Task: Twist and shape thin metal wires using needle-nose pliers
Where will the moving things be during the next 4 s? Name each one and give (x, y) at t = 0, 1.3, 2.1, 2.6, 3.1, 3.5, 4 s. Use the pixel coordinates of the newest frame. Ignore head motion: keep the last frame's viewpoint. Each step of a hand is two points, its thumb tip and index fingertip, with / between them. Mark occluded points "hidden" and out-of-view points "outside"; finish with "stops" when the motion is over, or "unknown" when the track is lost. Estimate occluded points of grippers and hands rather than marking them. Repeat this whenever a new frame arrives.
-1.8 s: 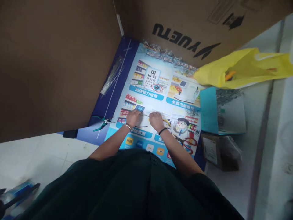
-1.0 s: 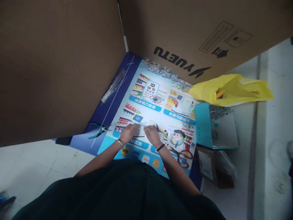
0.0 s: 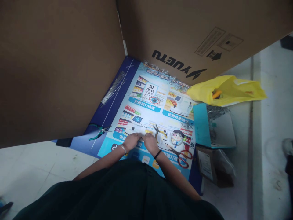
thin metal wire: (141, 136) (141, 143) (142, 137) stops
left hand: (138, 139)/(141, 139) (137, 146)/(139, 147) (139, 138)/(140, 140) (142, 137)/(140, 139) (142, 138)/(140, 139) (141, 137)/(140, 139) (141, 137)/(141, 137)

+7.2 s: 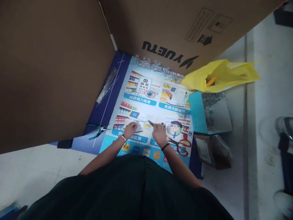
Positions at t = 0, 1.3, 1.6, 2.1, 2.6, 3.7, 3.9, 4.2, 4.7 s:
thin metal wire: (139, 123) (138, 120) (137, 121) (133, 124) (133, 127) hidden hidden hidden (143, 121)
left hand: (138, 126)/(137, 125) (135, 120)/(135, 120) (135, 123)/(134, 121) (132, 126)/(131, 127) (132, 129)/(133, 131) (140, 120)/(139, 116) (139, 121)/(139, 118) unknown
right hand: (156, 130)/(155, 125) (153, 130)/(155, 124) (153, 130)/(155, 124) (153, 130)/(155, 124) (150, 131)/(153, 124) (150, 122)/(150, 119) (150, 122)/(150, 120) (150, 122)/(150, 119) (143, 122)/(143, 120)

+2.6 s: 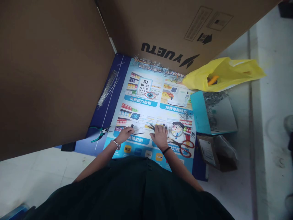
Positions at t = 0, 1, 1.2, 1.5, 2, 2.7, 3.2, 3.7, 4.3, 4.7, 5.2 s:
thin metal wire: (135, 129) hidden hidden hidden (144, 123) (140, 123) (141, 123) (139, 123) (140, 124) (140, 122) (141, 125)
left hand: (134, 131)/(134, 133) (141, 122)/(140, 118) (141, 123)/(140, 119) unknown
right hand: (151, 133)/(154, 126) (151, 123)/(151, 120) (151, 123)/(152, 121) (151, 123)/(151, 121) (144, 124)/(144, 121) (138, 126)/(138, 122) (138, 125)/(139, 122) (137, 125)/(137, 122) (137, 126)/(138, 122) (137, 124)/(138, 121) (144, 129)/(144, 127)

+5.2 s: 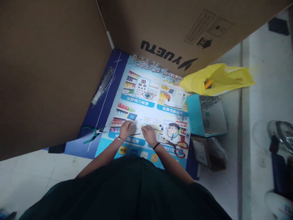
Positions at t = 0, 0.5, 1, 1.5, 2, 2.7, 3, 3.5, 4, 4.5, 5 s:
thin metal wire: (138, 126) (139, 127) (140, 132) (141, 134) (136, 140) (132, 138) (132, 136) (133, 133) (133, 135) (138, 129) (141, 130)
left hand: (133, 123)/(133, 124) (136, 129)/(135, 132) (139, 137)/(138, 141) (141, 141)/(139, 142) (135, 144)/(134, 146) (132, 137)/(131, 140) (133, 136)/(133, 138) (130, 137)/(133, 132) (132, 141)/(133, 141) (135, 131)/(138, 130) (137, 136)/(138, 137)
right hand: (141, 129)/(141, 128) (141, 128)/(141, 128) (143, 128)/(140, 130) (146, 127)/(145, 127) (154, 125)/(152, 126) (159, 119)/(159, 118) (157, 120)/(159, 118) (140, 126)/(140, 124) (141, 123)/(141, 119) (140, 134)/(142, 133) (141, 136)/(142, 134)

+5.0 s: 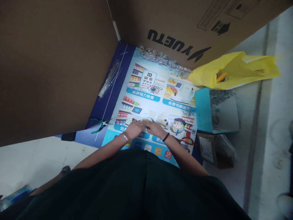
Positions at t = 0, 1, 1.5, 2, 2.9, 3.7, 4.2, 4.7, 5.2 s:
thin metal wire: (146, 124) (146, 126) (144, 126) (144, 120) (139, 132) (145, 123) (144, 119) (145, 117) (146, 113)
left hand: (141, 129)/(142, 130) (144, 128)/(143, 126) (144, 125)/(143, 127) (142, 120)/(141, 122) (133, 134)/(134, 135) (141, 128)/(142, 129) (140, 121)/(142, 123) (143, 117)/(143, 118) (146, 111)/(146, 110)
right hand: (145, 130)/(146, 127) (144, 128)/(144, 127) (145, 125)/(144, 125) (146, 120)/(146, 119) (143, 135)/(144, 135) (146, 128)/(145, 130) (146, 122)/(145, 124) (145, 117)/(145, 118) unknown

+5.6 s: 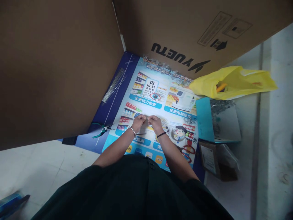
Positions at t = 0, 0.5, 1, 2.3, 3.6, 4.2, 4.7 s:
thin metal wire: (147, 118) (145, 117) (142, 130) (145, 129) (148, 128) (147, 127) (144, 123)
right hand: (147, 117)/(147, 115) (150, 115)/(151, 113) (148, 125)/(149, 122) (146, 132)/(145, 132) (146, 129)/(146, 127) (148, 126)/(147, 125) (148, 126)/(147, 125)

